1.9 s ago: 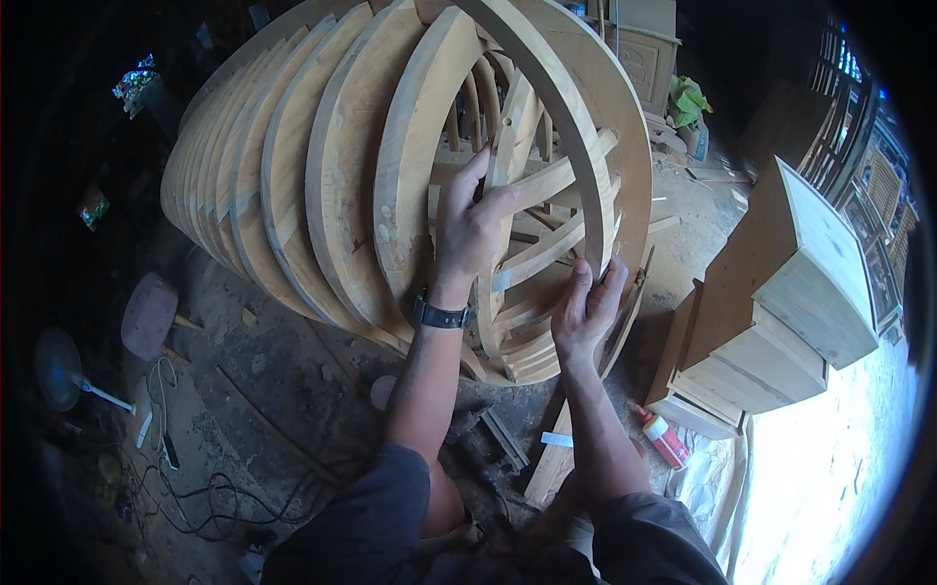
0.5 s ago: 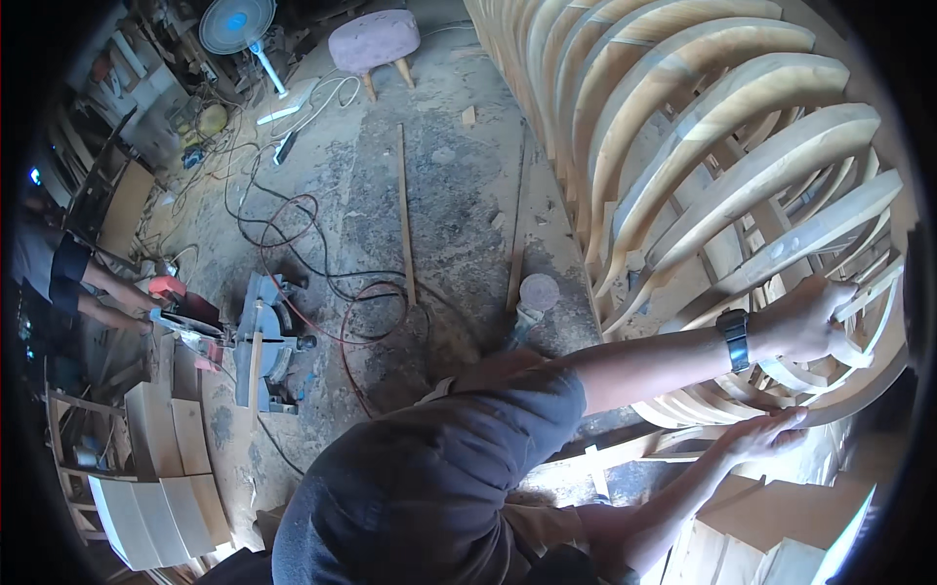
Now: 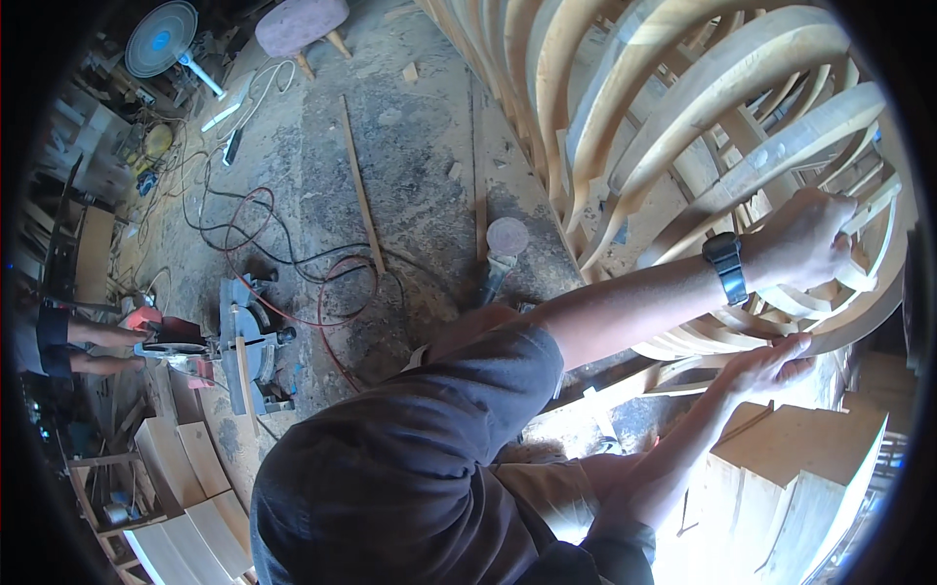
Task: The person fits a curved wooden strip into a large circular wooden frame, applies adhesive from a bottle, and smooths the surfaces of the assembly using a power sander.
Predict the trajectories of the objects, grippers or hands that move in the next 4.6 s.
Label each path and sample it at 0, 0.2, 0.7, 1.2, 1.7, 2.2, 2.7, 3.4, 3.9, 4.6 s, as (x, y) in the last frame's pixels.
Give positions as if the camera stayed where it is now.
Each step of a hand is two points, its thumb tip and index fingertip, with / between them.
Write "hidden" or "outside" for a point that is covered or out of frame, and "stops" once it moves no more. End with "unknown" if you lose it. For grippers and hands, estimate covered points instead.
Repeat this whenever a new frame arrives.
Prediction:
curved wooden strip: (896, 278) (902, 272) (875, 298) (846, 278) (871, 239) (856, 180) (861, 210) (844, 209) (847, 195) (851, 192)
left hand: (836, 240)/(827, 237) (838, 235)/(834, 232) (853, 241)/(863, 232) (844, 240)/(854, 222) (841, 251)/(853, 211) (849, 267)/(852, 224) (858, 297)/(856, 228) (857, 256)/(850, 200) (848, 292)/(855, 213) (846, 313)/(846, 199)
right hand: (806, 337)/(798, 339) (805, 338)/(800, 337) (803, 338)/(803, 330) (793, 327)/(798, 321) (797, 332)/(802, 327) (767, 311)/(781, 319) (771, 311)/(785, 319) (756, 295)/(783, 303) stops

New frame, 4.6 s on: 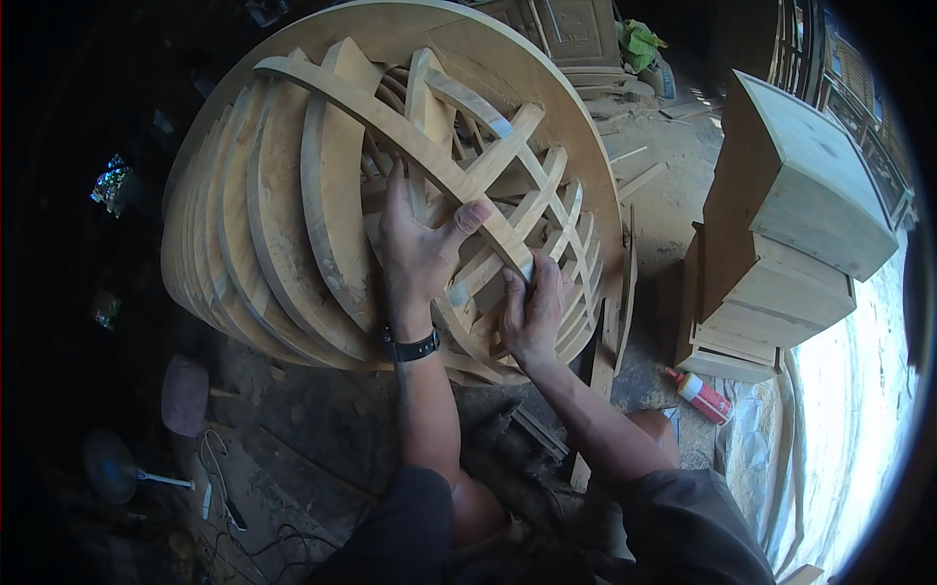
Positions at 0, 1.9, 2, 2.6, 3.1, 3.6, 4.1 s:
curved wooden strip: (413, 143) (617, 65) (617, 66) (595, 71) (577, 78) (606, 73) (399, 143)
left hand: (497, 207)/(421, 150) (436, 182)/(445, 177) (437, 182)/(445, 178) (447, 182)/(443, 169) (437, 179)/(436, 174) (453, 180)/(428, 174) (389, 225)/(388, 141)
right hand: (508, 273)/(524, 251) (572, 236)/(592, 211) (572, 236)/(593, 211) (570, 236)/(590, 209) (559, 236)/(576, 212) (575, 231)/(595, 205) (493, 284)/(513, 250)

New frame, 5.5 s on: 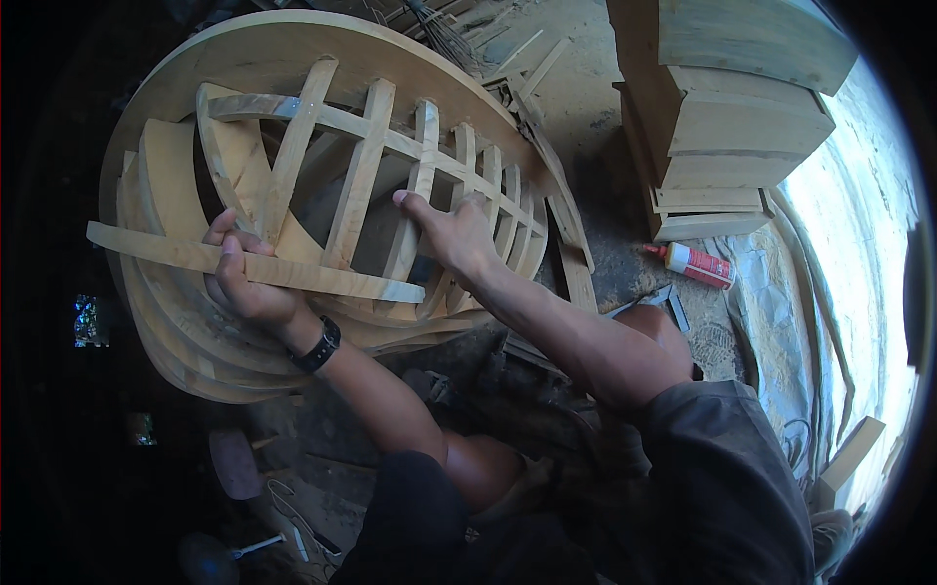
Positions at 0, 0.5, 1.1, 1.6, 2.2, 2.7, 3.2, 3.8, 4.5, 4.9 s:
left hand: (221, 244)/(231, 211) (222, 243)/(237, 214) (225, 245)/(234, 205) (231, 240)/(239, 200) (233, 240)/(241, 201) (233, 238)/(241, 201) (233, 237)/(241, 199) (234, 238)/(242, 202) (227, 236)/(251, 212) (232, 234)/(243, 198)
right hand: (403, 198)/(460, 208) (400, 199)/(471, 208) (503, 155)/(472, 110) (501, 164)/(463, 123) (503, 148)/(478, 124) (473, 159)/(457, 143) (450, 168)/(453, 166) (448, 175)/(450, 164) (483, 198)/(487, 184) (507, 164)/(508, 159)

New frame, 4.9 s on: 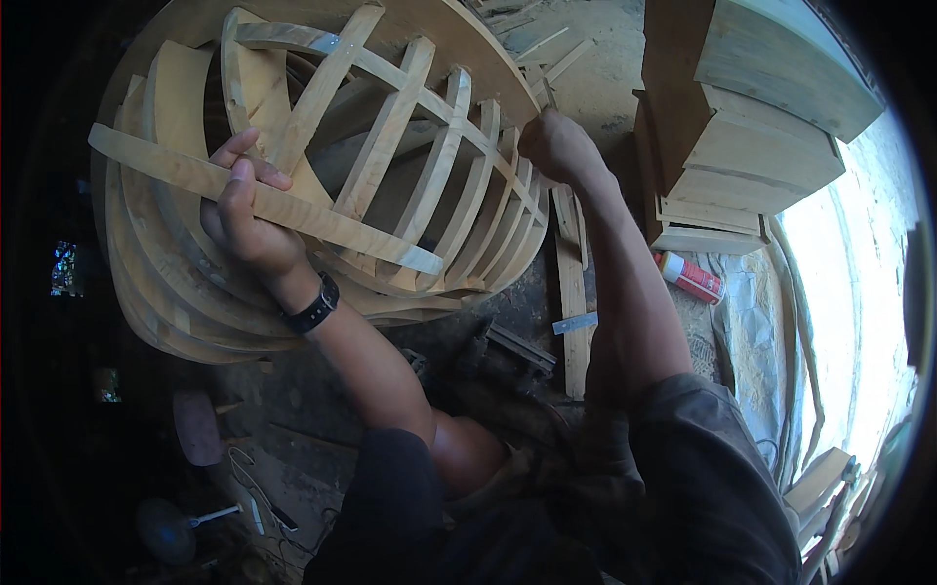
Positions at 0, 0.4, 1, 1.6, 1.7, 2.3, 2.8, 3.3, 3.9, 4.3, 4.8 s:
curved wooden strip: (258, 199) (254, 193) (236, 173) (246, 120) (250, 118) (262, 123) (264, 117) (249, 112) (249, 101) (241, 105) (247, 82)
left hand: (235, 169)/(252, 134) (240, 169)/(254, 136) (227, 156)/(221, 126) (276, 133)/(235, 99) (285, 132)/(234, 98) (270, 129)/(238, 93) (273, 127)/(233, 94) (256, 128)/(210, 104) (283, 122)/(232, 100) (285, 134)/(232, 101) (320, 139)/(226, 107)
right hand: (524, 148)/(524, 143) (527, 129)/(529, 129) (440, 142)/(457, 137) (391, 205)/(407, 175) (397, 203)/(410, 173) (409, 195)/(410, 165) (408, 200)/(412, 166) (408, 193)/(404, 162) (382, 176)/(387, 143) (382, 184)/(387, 150) (387, 186)/(393, 148)

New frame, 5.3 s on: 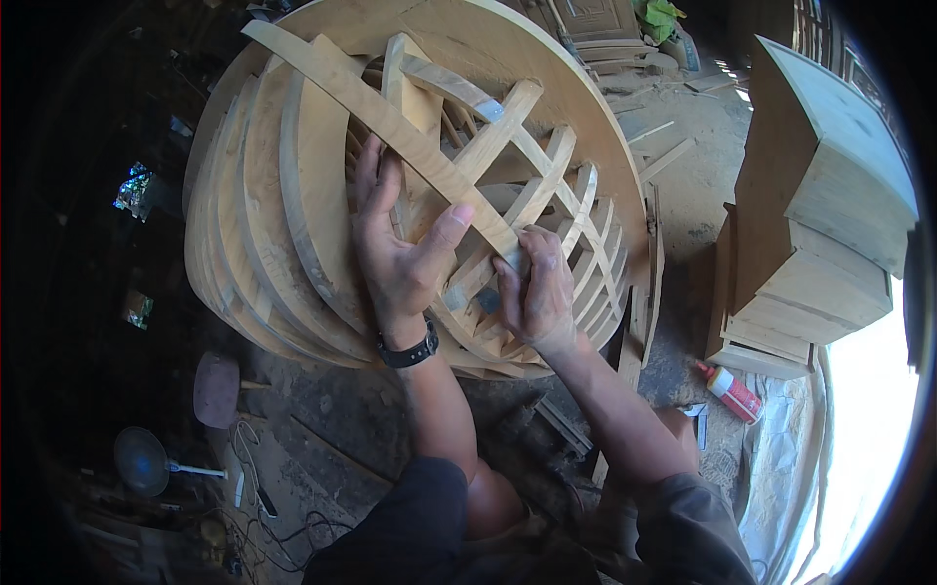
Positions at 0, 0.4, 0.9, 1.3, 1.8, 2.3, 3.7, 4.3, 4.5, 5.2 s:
curved wooden strip: (392, 129) (390, 135) (393, 150) (408, 142) (404, 135) (396, 141) (404, 177) stops
left hand: (471, 212)/(398, 134) (451, 209)/(394, 143) (442, 194)/(392, 134) (442, 176)/(390, 124) (440, 169)/(402, 132) (436, 175)/(414, 142) (433, 184)/(419, 174) (418, 176)/(413, 167) stops
right hand: (499, 264)/(520, 233) (509, 262)/(524, 231) (518, 257)/(531, 226) (529, 252)/(536, 219) (516, 240)/(519, 201) (512, 245)/(516, 208) (505, 274)/(521, 246) (673, 218)/(663, 213) (675, 216)/(665, 213) (715, 216)/(699, 212)

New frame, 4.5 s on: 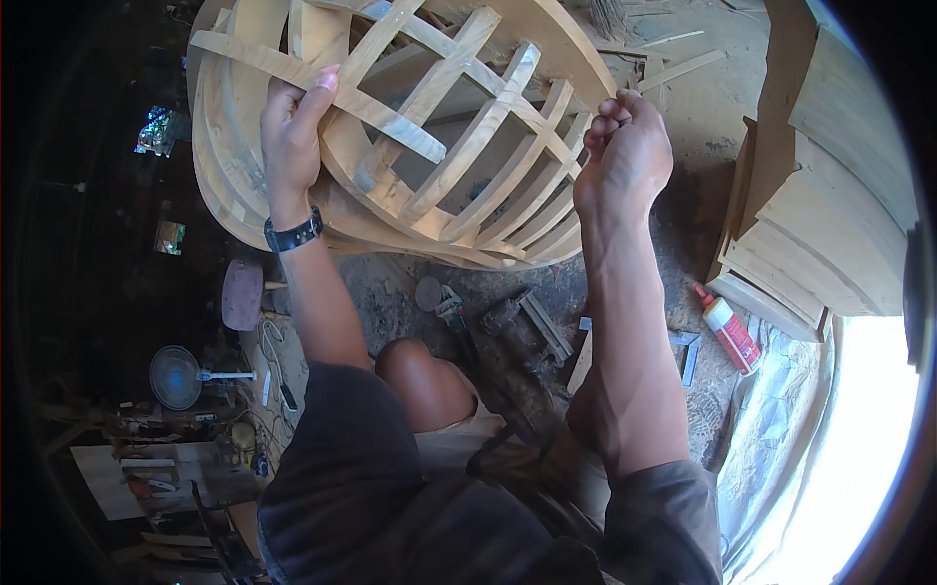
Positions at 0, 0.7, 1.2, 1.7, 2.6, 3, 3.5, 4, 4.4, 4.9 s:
right hand: (632, 97)/(620, 93) (691, 104)/(666, 96) (644, 87)/(618, 87) (462, 119)/(484, 101) (418, 159)/(423, 135) (418, 161)/(425, 137) (420, 160)/(426, 138) (435, 161)/(438, 132) (622, 80)/(613, 82) (546, 98)/(550, 103)

